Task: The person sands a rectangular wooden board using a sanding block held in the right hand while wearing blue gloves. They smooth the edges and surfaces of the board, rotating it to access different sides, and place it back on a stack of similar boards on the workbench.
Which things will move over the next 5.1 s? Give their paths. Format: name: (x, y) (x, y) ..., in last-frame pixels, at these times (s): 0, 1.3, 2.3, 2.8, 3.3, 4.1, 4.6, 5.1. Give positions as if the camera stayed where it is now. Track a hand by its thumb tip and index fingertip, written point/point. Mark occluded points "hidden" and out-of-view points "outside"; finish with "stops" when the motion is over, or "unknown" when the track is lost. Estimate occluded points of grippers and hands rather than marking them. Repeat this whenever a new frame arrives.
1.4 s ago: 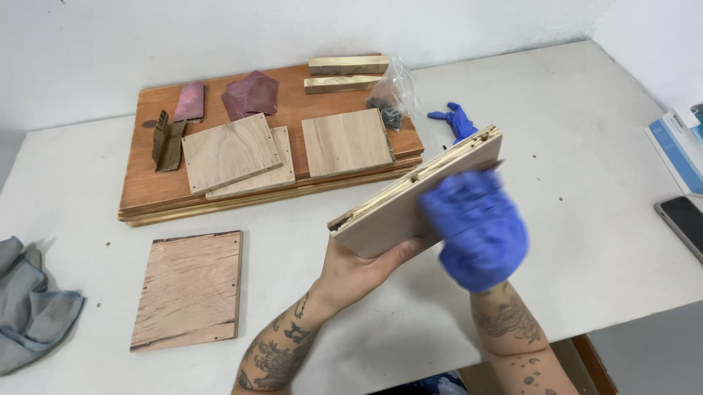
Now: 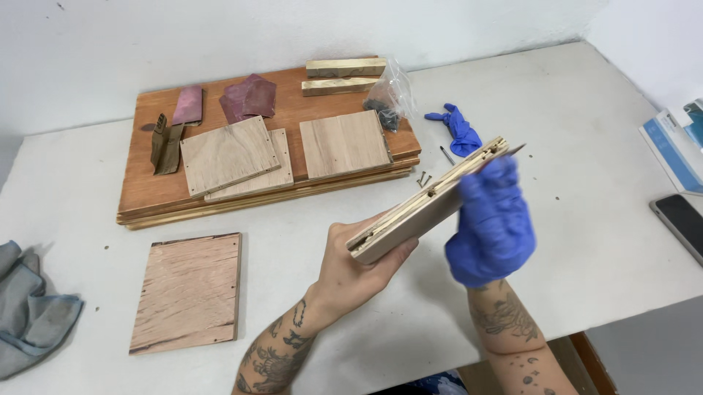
light plywood board: (426, 204) (408, 215) (365, 195) (298, 151) (364, 205) (300, 161) (359, 199) (361, 225)
maroon sandpaper piece: (497, 158) (497, 149) (438, 156) (381, 188) (398, 184) (371, 203) (368, 206) (398, 165)
left hand: (413, 242)/(419, 222) (403, 255)/(377, 218) (350, 220)/(325, 181) (282, 200)/(253, 164) (337, 215)/(365, 201) (251, 185)/(253, 147) (336, 206)/(359, 203) (343, 204)/(363, 198)
right hand: (442, 224)/(455, 177) (469, 195)/(449, 168) (425, 201)/(387, 185) (389, 226)/(354, 217) (411, 215)/(374, 207) (377, 246)/(341, 242) (381, 237)/(344, 231) (405, 204)/(368, 187)

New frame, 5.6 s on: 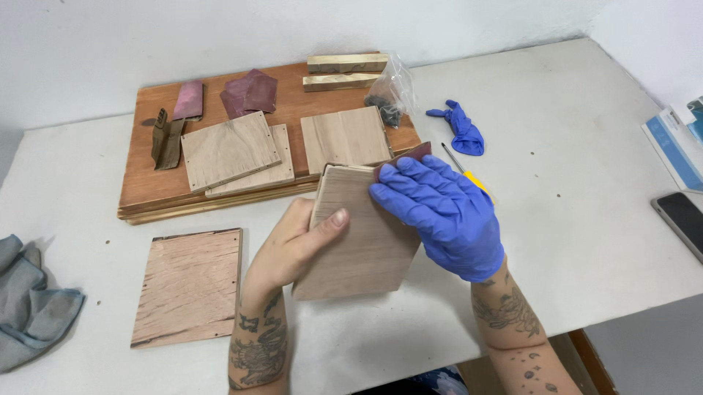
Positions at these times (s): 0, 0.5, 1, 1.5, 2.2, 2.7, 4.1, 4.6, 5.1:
light plywood board: (362, 228) (348, 200) (306, 177) (289, 171) (311, 181) (321, 183) (301, 153) (279, 158) (307, 156)
maroon sandpaper piece: (406, 157) (401, 167) (381, 184) (401, 175) (421, 175) (419, 177) (341, 224) (344, 228) (323, 259)
left hand: (343, 213)/(361, 214) (298, 192)/(322, 173) (233, 193)/(229, 145) (214, 201)/(205, 152) (244, 202)/(246, 154) (266, 208)/(288, 163) (258, 209)/(238, 190) (229, 213)/(249, 187) (243, 185)/(274, 153)
right hand: (412, 210)/(372, 192) (387, 219)/(356, 210) (380, 234)/(347, 222) (409, 217)/(376, 204) (436, 235)/(401, 212) (435, 214)/(430, 193) (344, 277)/(311, 267) (353, 281)/(313, 274) (337, 296)/(303, 284)

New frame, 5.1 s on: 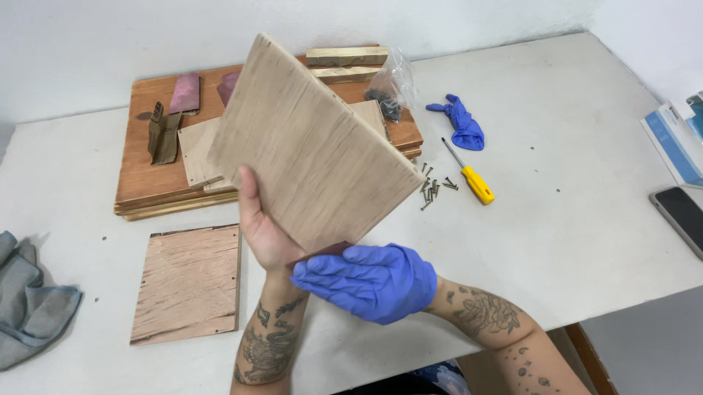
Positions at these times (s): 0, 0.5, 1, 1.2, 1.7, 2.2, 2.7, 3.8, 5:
light plywood board: (308, 148) (362, 152) (309, 147) (322, 163) (404, 176) (385, 140) (368, 138) (369, 133) (350, 126)
maroon sandpaper piece: (324, 252) (439, 193) (370, 205) (399, 171) (448, 152) (478, 139) (470, 133) (423, 163) (430, 135)
left hand: (243, 178)/(274, 145) (331, 191)/(322, 170) (272, 229)/(315, 161) (225, 266)/(290, 160) (295, 204)/(368, 165) (338, 214)/(355, 172) (304, 215)/(329, 160) (342, 214)/(340, 157) (318, 197)/(321, 151)
right hand: (339, 289)/(304, 278) (397, 256)/(373, 240) (369, 262)/(339, 246) (396, 229)/(370, 199) (460, 190)/(439, 159) (464, 194)/(442, 166) (440, 195)/(425, 151) (410, 228)/(391, 177) (408, 212)/(377, 179)

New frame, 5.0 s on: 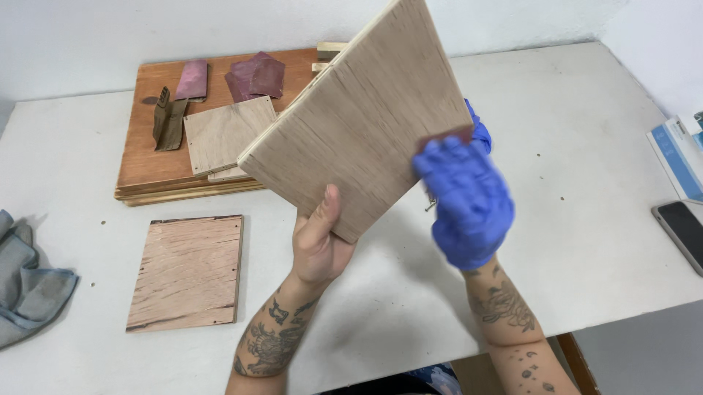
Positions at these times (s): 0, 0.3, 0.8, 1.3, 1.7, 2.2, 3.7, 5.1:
light plywood board: (362, 123) (350, 125) (371, 124) (350, 123) (345, 124) (365, 129) (340, 127) (316, 124)
maroon sandpaper piece: (445, 137) (374, 200) (367, 213) (386, 191) (386, 187) (371, 189) (384, 199) (409, 186)
left hand: (326, 194)/(331, 147) (317, 194)/(319, 144) (337, 183)/(336, 154) (315, 188)/(316, 145) (315, 189)/(311, 148) (328, 171)/(348, 152) (317, 196)/(307, 156) (298, 196)/(301, 154)
right hand: (418, 214)/(388, 179) (363, 256)/(343, 231) (369, 258)/(348, 231) (382, 238)/(357, 219) (364, 243)/(343, 222) (481, 187)/(447, 155) (362, 251)/(339, 233) (375, 247)/(352, 225)

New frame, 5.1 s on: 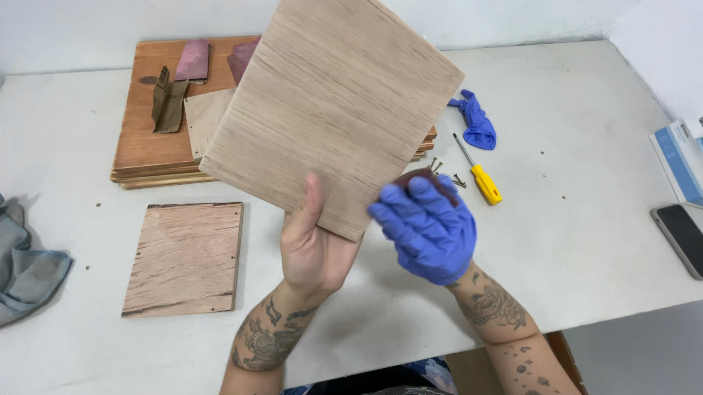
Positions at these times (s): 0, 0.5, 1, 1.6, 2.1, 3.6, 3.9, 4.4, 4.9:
light plywood board: (330, 110) (349, 115) (362, 118) (382, 122) (391, 128) (384, 127) (402, 132) (400, 129) (420, 138)
maroon sandpaper piece: (423, 179) (442, 175) (441, 187) (406, 217) (404, 230) (448, 188) (472, 179) (442, 178) (402, 206)
left hand: (309, 185)/(312, 141) (314, 187)/(319, 138) (322, 193)/(332, 143) (331, 193)/(338, 138) (331, 197)/(343, 145) (330, 200)/(335, 142) (347, 204)/(354, 149) (347, 211)/(362, 153) (339, 222)/(385, 181)
right hand: (385, 240)/(363, 217) (392, 237)/(378, 204) (396, 264)/(377, 212) (383, 272)/(347, 247) (406, 260)/(371, 255) (419, 252)/(397, 221) (413, 262)/(401, 212) (401, 238)/(387, 200) (386, 253)/(363, 220)

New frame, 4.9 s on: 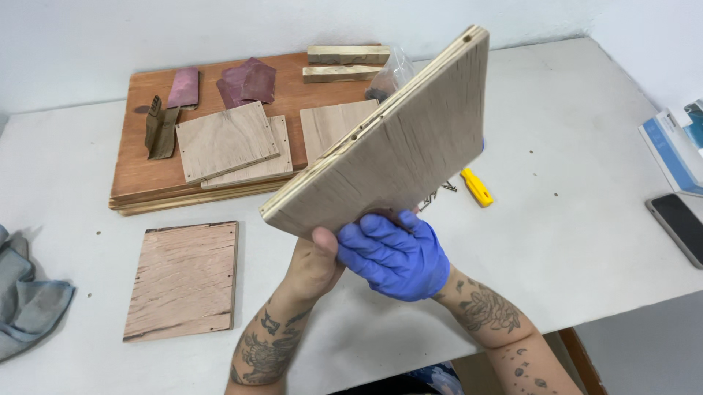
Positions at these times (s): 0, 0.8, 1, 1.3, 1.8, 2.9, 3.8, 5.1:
light plywood board: (393, 148) (463, 183) (467, 184) (491, 201) (470, 190) (288, 118) (221, 92) (330, 68)
maroon sandpaper piece: (379, 215) hidden hidden hidden hidden (535, 258) (634, 148) (662, 144)
left hand: (319, 234)/(365, 191) (406, 277)/(433, 185) (408, 283)/(432, 183) (430, 252)/(454, 222) (410, 245)/(435, 226) (301, 157)/(324, 141) (251, 132)/(264, 125) (297, 85)/(293, 63)
right hand: (367, 262)/(342, 231) (472, 189)/(482, 158) (411, 235)/(411, 217) (451, 196)/(451, 173) (498, 251)/(418, 189) (488, 278)/(502, 287) (565, 224)/(593, 187) (589, 220)/(623, 179)

